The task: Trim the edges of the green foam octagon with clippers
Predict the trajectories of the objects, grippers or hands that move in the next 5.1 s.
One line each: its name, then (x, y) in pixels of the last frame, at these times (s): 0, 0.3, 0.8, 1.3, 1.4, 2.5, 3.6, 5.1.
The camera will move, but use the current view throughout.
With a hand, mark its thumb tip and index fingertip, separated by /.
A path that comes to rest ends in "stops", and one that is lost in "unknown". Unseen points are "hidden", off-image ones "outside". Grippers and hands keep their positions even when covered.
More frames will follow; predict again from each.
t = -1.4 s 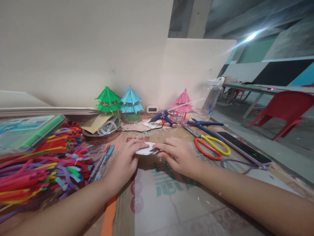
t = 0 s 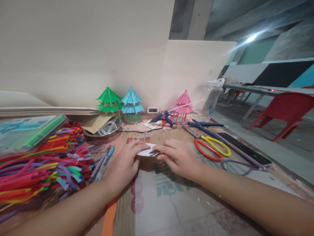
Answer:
small metal clippers: (156, 153) (156, 152) (155, 155) (169, 137) (168, 140) (162, 145) (159, 148) (159, 149)
left hand: (138, 154)/(151, 149) (137, 154)/(150, 148) (137, 158)/(152, 150) (144, 150)/(148, 145) (145, 150)/(147, 145) (136, 151)/(146, 146) stops
right hand: (158, 157)/(153, 150) (159, 156)/(153, 149) (158, 158)/(151, 151) (165, 140)/(161, 135) (163, 141)/(160, 136) (163, 147)/(157, 142) (161, 149)/(156, 145) (160, 151)/(155, 147)

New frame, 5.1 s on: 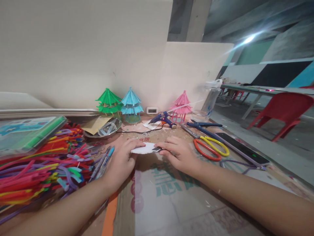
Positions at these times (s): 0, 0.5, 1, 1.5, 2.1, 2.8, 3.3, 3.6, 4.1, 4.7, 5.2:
small metal clippers: (158, 149) (158, 150) (158, 150) (160, 148) (157, 153) (156, 153) (156, 153) (161, 149) (166, 142) (163, 141) (161, 143)
left hand: (133, 152)/(145, 146) (135, 150)/(146, 147) (137, 151)/(147, 148) (137, 151)/(146, 147) (135, 155)/(148, 149) (138, 153)/(149, 148) (138, 154)/(151, 148) (141, 151)/(149, 148) (144, 149)/(143, 146) (144, 149)/(143, 143) (144, 153)/(144, 148)
right hand: (160, 151)/(155, 148) (160, 152)/(154, 148) (159, 153)/(153, 149) (160, 150)/(155, 145) (158, 156)/(152, 150) (159, 155)/(153, 150) (159, 156)/(153, 151) (161, 150)/(154, 145) (160, 144)/(158, 139) (163, 142)/(156, 138) (162, 146)/(156, 141)

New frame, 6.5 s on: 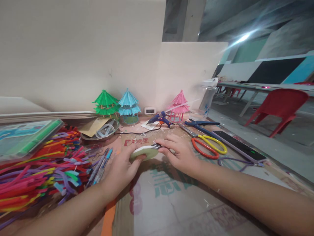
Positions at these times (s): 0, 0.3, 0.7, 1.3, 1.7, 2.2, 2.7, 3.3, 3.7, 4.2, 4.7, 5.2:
small metal clippers: (158, 146) (157, 148) (158, 145) (157, 148) (157, 148) (165, 142) (161, 143) (157, 147) stops
left hand: (141, 155)/(143, 151) (141, 156)/(144, 151) (142, 155)/(143, 152) (142, 156)/(145, 151) (142, 156)/(144, 151) (142, 151)/(141, 145) (138, 152)/(142, 148) (133, 155)/(143, 148) (138, 153)/(144, 148) stops

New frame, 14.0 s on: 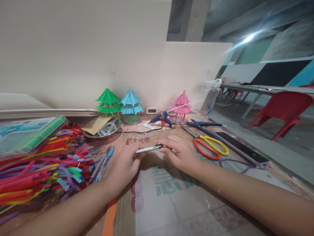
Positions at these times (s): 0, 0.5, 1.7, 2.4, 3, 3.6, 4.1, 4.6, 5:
small metal clippers: (159, 146) (158, 149) (157, 151) (165, 144) (162, 156) (169, 148) (160, 147) (158, 148) (157, 147)
left hand: (141, 154)/(147, 153) (140, 155)/(149, 151) (140, 156)/(149, 151) (143, 148)/(141, 144) (141, 147)/(142, 154) (142, 148)/(143, 143) (141, 152)/(145, 152) stops
right hand: (161, 148)/(155, 145) (160, 151)/(155, 147) (159, 152)/(155, 147) (157, 146)/(157, 150) (167, 154)/(158, 154) (163, 147)/(160, 143) (163, 151)/(153, 138) (161, 150)/(152, 144) (162, 147)/(153, 143)

